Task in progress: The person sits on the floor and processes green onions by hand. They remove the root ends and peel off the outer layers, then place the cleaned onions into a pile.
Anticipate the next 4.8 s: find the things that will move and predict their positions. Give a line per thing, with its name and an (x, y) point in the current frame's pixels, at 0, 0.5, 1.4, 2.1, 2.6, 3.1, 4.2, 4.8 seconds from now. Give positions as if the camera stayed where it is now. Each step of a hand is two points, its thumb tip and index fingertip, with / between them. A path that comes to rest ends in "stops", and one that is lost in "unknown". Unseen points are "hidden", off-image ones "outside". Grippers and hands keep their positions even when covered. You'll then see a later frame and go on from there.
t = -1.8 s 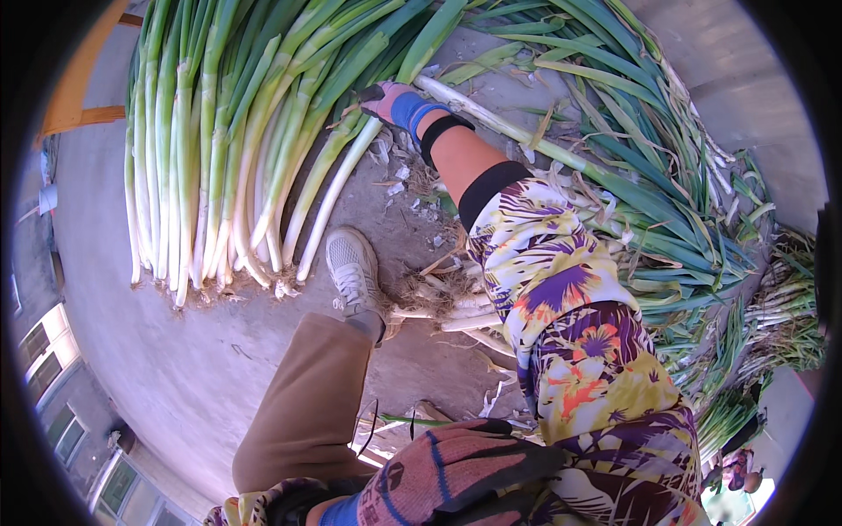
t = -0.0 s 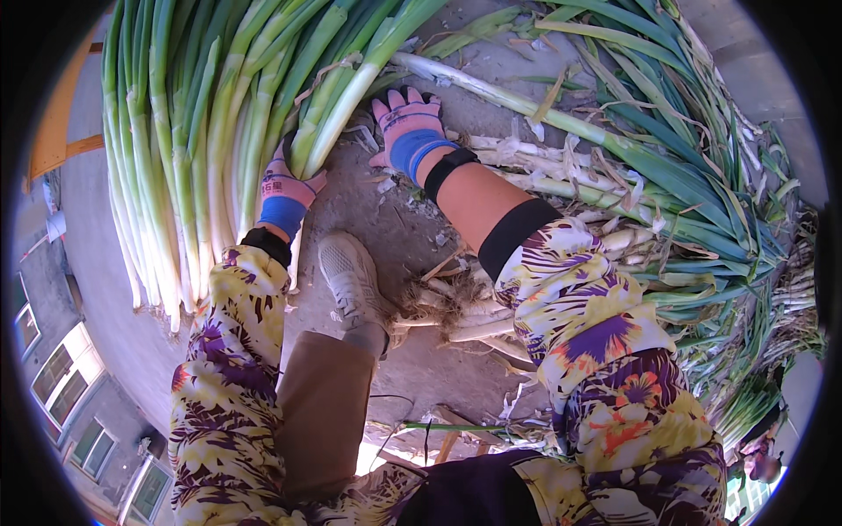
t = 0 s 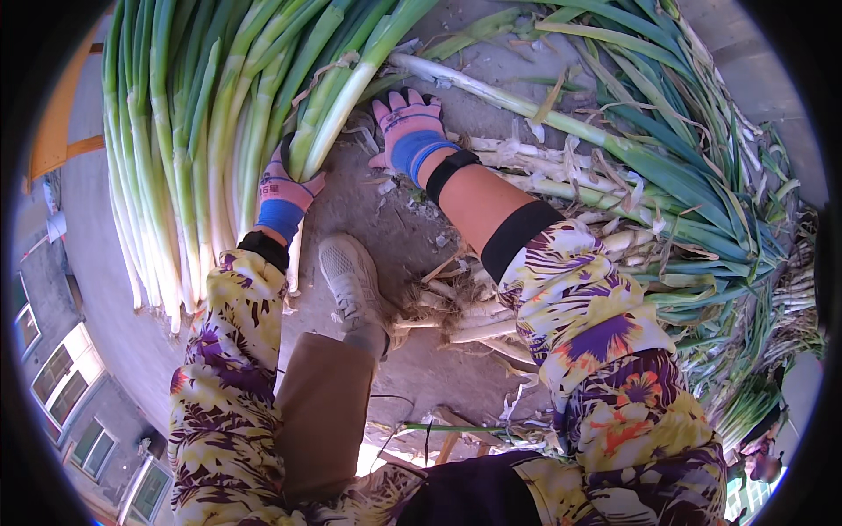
small bunch of cleaned green onions: (312, 142) (295, 139) (319, 132) (332, 137) stops
left hand: (322, 172)/(290, 137) (308, 172)/(282, 140) (323, 164)/(283, 135) (422, 167)/(403, 146) (476, 189)/(465, 161) (521, 187)/(517, 144) (361, 492)/(339, 481) (352, 473)/(325, 449)
right hand: (376, 159)/(381, 102) (375, 144)/(356, 112) (608, 147)/(605, 132) (604, 134)/(620, 141) (637, 176)/(637, 177) (667, 194)/(672, 187) (636, 458)/(646, 454) (604, 472)/(599, 472)

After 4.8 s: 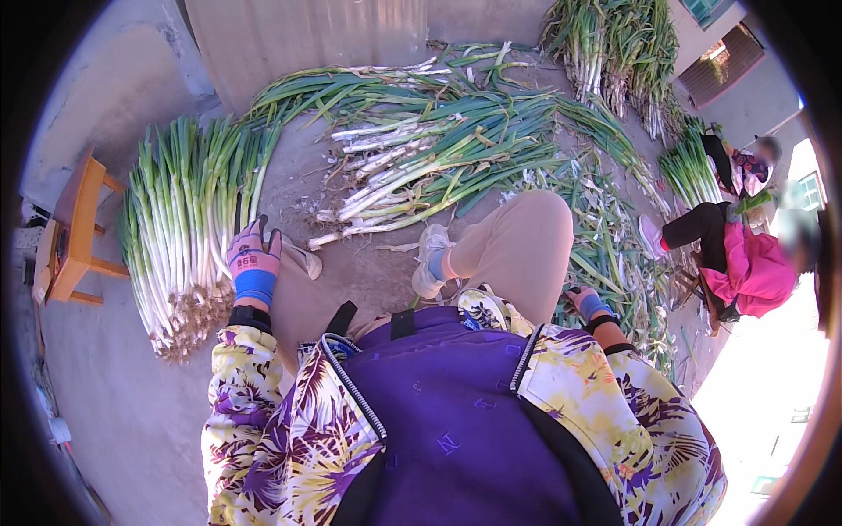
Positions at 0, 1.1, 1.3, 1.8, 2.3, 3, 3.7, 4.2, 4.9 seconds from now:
left hand: (277, 233)/(261, 218) (273, 250)/(261, 239) (281, 249)/(268, 237) (275, 263)/(260, 254) (280, 269)/(266, 261) (325, 247)/(314, 231) (389, 250)/(381, 229) (318, 241)/(315, 230) (285, 254)/(285, 242)
right hand: (565, 291)/(564, 297) (531, 307)/(536, 311) (538, 307)/(546, 306) (580, 334)/(586, 335) (594, 339)/(600, 340) (603, 353)/(607, 354) (599, 372)/(602, 373) (601, 378)/(606, 377) (470, 300)/(478, 291)

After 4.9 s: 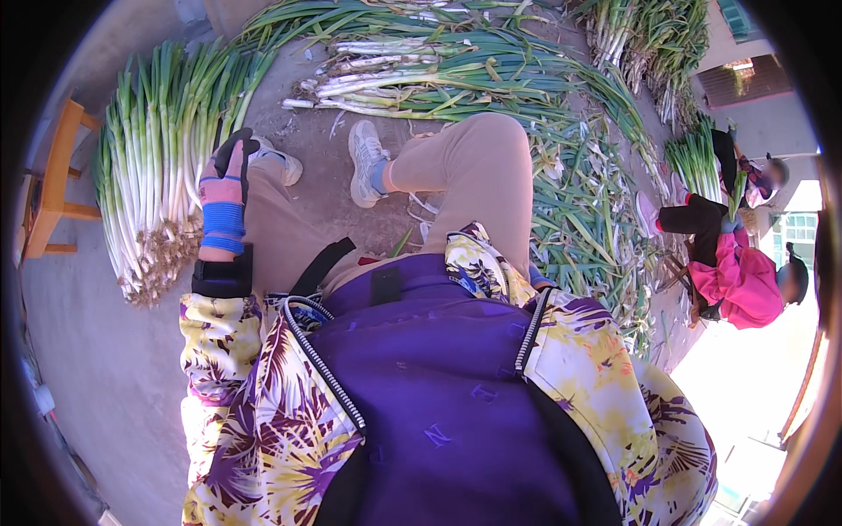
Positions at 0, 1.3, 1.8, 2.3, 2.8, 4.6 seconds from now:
left hand: (240, 144)/(244, 135) (139, 246)/(143, 231) (146, 140)/(154, 118) (433, 100)/(441, 59) (394, 120)/(389, 102) (417, 70)/(422, 72)
right hand: (458, 238)/(467, 231) (535, 226)/(537, 233) (639, 156)/(610, 143) (580, 100)/(518, 82) (489, 100)/(419, 105) (438, 137)/(444, 134)

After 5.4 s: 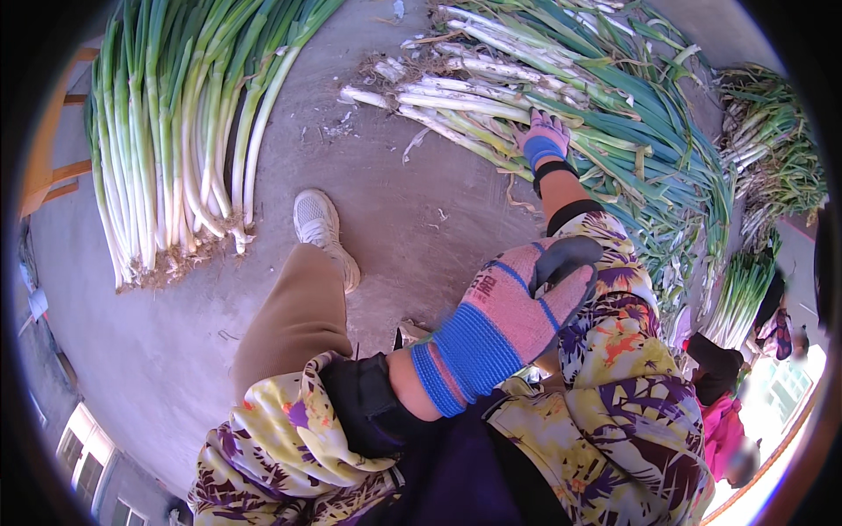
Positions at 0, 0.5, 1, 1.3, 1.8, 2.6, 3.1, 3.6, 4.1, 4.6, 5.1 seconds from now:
large green onion with trimmed root: (507, 113) (527, 140) (496, 124) stops
left hand: (595, 278)/(580, 263) (579, 268)/(576, 249) (544, 249)/(549, 218) (336, 229)/(392, 171) (129, 198)/(188, 168) (125, 189)/(179, 167) (117, 209)/(167, 180) (133, 248)/(188, 195) (131, 201)/(188, 180) (135, 201)/(197, 173) (229, 179)/(299, 154)
right hand: (516, 130)/(534, 110) (520, 153)/(533, 133) (468, 124)/(482, 98) (314, 93)/(322, 65) (266, 89)/(266, 76) (251, 68)/(266, 53) (286, 88)/(297, 77) (364, 236)/(371, 219) (252, 61)/(266, 41) (262, 105)/(268, 87) (399, 263)/(396, 253)

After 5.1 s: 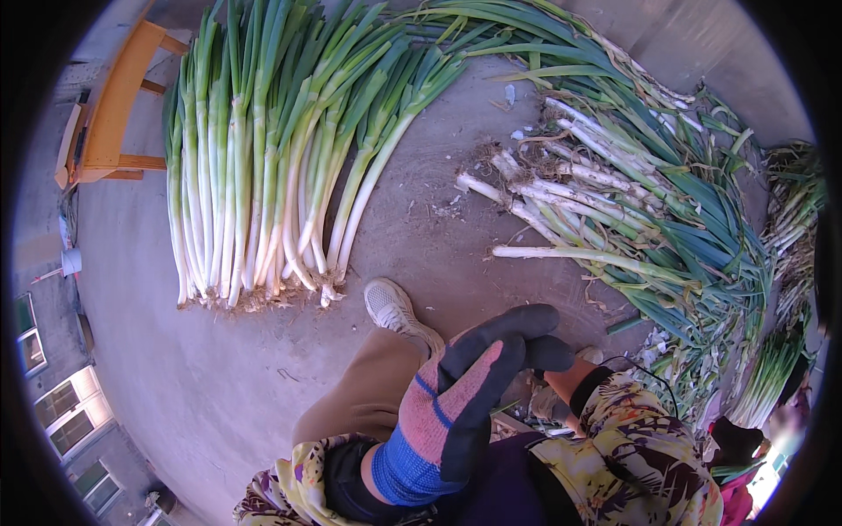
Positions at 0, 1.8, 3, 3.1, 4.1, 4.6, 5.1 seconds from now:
large green onion with trimmed root: (612, 259) (629, 328) (636, 476) (642, 480) (643, 430) (621, 392) (606, 424)
long green onion leaf: hidden hidden (681, 475) (682, 480) (663, 417) (648, 426) hidden
left hand: (507, 346)/(535, 320) (571, 287)/(583, 266) (639, 449)/(655, 417) (633, 450)/(652, 419) (633, 392)/(630, 350) (608, 360)/(607, 302) (589, 368)/(604, 340)
right hand: (486, 344)/(484, 334) (629, 302)/(623, 295) (642, 412)/(654, 390) (640, 408)/(651, 387) (606, 427)/(617, 396) (678, 417)/(679, 399) (665, 450)/(689, 433)

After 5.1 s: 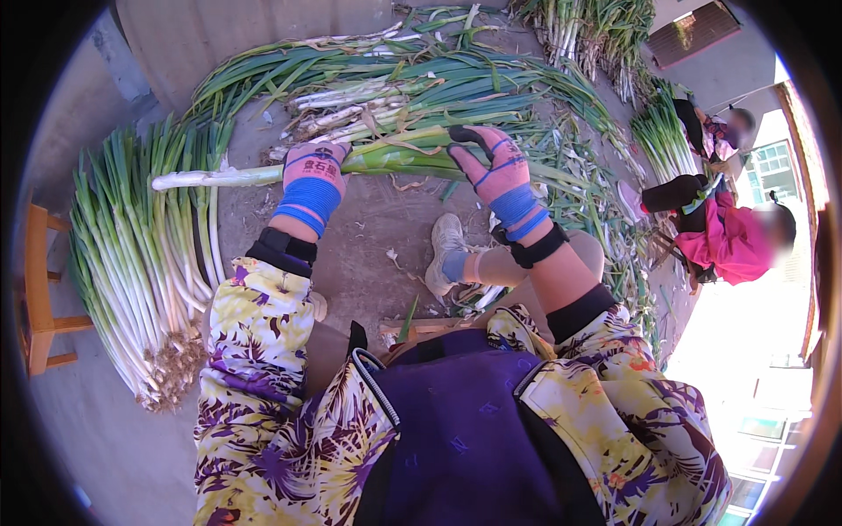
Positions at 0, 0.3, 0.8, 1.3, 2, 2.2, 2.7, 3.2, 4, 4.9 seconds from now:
large green onion with trimmed root: (345, 162) (353, 172) (361, 134) (346, 142) (295, 137) (303, 128) (338, 136) (355, 139) (387, 159) (400, 177)
pale strip of onion skin: hidden hidden hidden hidden hidden hidden (378, 148) (366, 113) outside (680, 74)
left hand: (347, 173)/(340, 152) (343, 170)/(351, 163) (349, 139)/(348, 107) (358, 137)/(361, 133) (308, 123)/(308, 124) (313, 121)/(315, 118) (353, 134)/(355, 130) (377, 142)/(369, 138) (399, 187)/(385, 170) (376, 215)/(376, 189)
right hand: (454, 152)/(461, 128) (373, 178)/(383, 155) (407, 134)/(418, 127) (382, 141)/(392, 133) (608, 158)/(599, 151) (591, 184)/(606, 179) (385, 160)/(394, 149) (374, 101)/(381, 88) outside (758, 73)/(757, 79)

